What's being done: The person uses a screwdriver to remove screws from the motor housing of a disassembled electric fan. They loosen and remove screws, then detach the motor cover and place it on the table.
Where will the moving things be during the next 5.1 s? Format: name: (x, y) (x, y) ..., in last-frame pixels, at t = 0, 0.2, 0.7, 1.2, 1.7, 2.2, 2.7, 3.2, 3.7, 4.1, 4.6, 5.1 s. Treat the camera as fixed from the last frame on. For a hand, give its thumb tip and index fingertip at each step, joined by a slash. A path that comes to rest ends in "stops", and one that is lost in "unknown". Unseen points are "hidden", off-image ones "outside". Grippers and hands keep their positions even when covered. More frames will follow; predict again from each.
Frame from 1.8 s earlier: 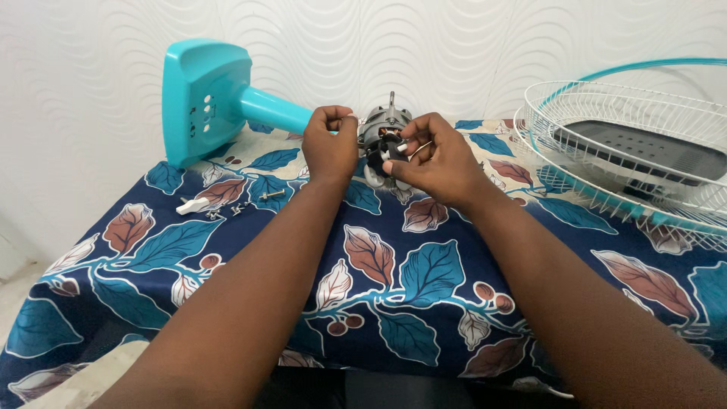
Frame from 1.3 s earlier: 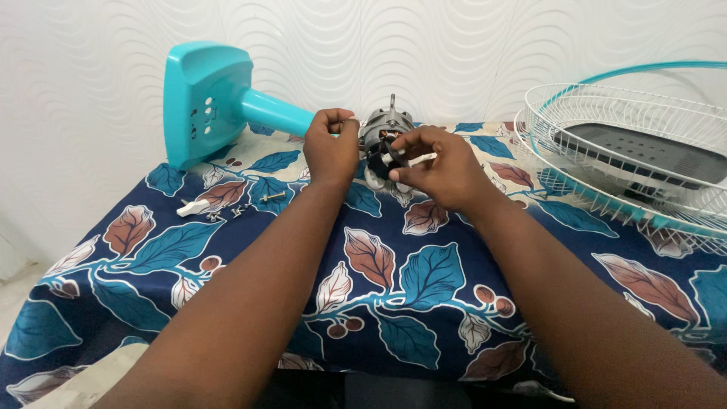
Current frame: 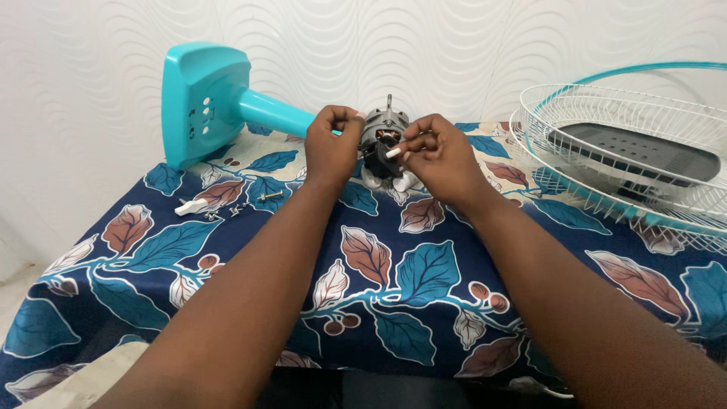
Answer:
left hand: (361, 115)/(356, 119) (390, 142)/(380, 137) (388, 170)/(379, 139) (390, 169)/(380, 138) (390, 173)/(380, 141) (378, 192)/(369, 142) (243, 205)/(234, 195) (249, 176)/(239, 177) (380, 135)/(376, 130) (385, 139)/(379, 134) (385, 140)/(381, 138) (385, 137)/(383, 143)
right hand: (404, 157)/(407, 137) (410, 152)/(416, 133) (402, 178)/(406, 163) (398, 181)/(396, 165) (396, 184)/(398, 162) (393, 182)/(398, 153) (393, 184)/(400, 155) (392, 184)/(398, 154) (394, 183)/(399, 156) (394, 181)/(398, 155) (387, 162)/(389, 144) (388, 149)/(386, 140)

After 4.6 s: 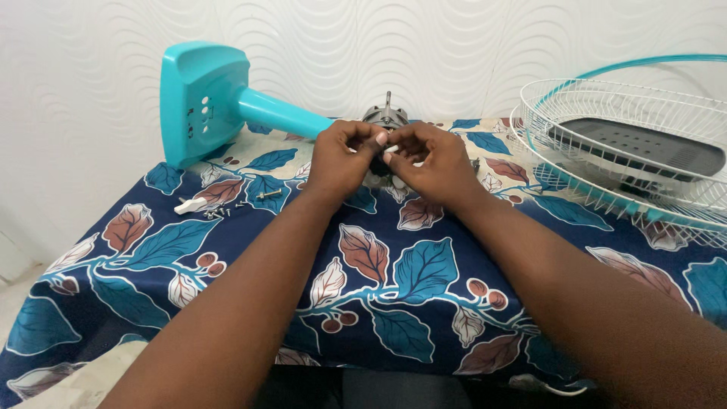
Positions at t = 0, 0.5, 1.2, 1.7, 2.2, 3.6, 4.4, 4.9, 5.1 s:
right hand: (387, 159)/(389, 140) (388, 146)/(386, 137) (386, 143)/(388, 138) (386, 139)/(389, 133) (395, 139)/(401, 135) (391, 138)/(387, 128) (389, 143)/(388, 136) stops

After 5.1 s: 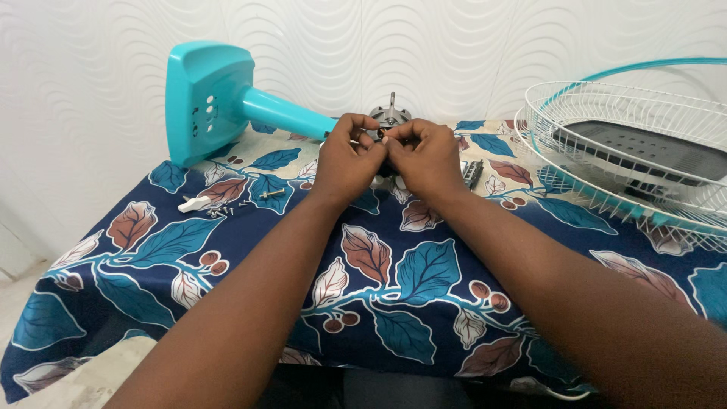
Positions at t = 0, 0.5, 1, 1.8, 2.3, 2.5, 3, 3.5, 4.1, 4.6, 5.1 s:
black gearbox with white shaft: (386, 166) (386, 166) (387, 167) (387, 164) (380, 157) (380, 157) (379, 155) (385, 152) stops
green-handled screwdriver: hidden hidden hidden hidden hidden hidden hidden (425, 157) (417, 166) (410, 174) (413, 174)
white cylindrical capacitor: (401, 182) (401, 182) (401, 182) (401, 182) (401, 182) (401, 182) (401, 182) (401, 182) (414, 176) (415, 184) (422, 191)
left hand: (384, 144)/(374, 129) (382, 146)/(374, 128) (384, 147)/(377, 133) (385, 147)/(378, 134) (396, 172)/(385, 135) (401, 168)/(384, 132) (400, 168)/(382, 132) (397, 167)/(386, 135) stops
right hand: (387, 142)/(391, 139) (391, 143)/(393, 140) (391, 148)/(393, 145) (393, 142)/(400, 140) (390, 143)/(394, 143) (390, 141)/(395, 139) (393, 145)/(393, 140) (449, 129)/(444, 124) (424, 169)/(420, 162) (419, 168)/(423, 166) (420, 171)/(420, 171)

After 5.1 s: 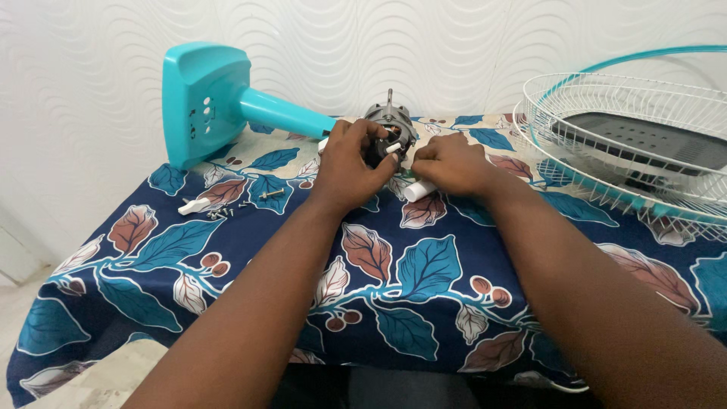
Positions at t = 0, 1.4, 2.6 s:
green-handled screwdriver: (409, 173) (427, 114) (427, 118)
right hand: (416, 169)/(416, 169) (419, 112)/(427, 110) (421, 121)/(427, 105)

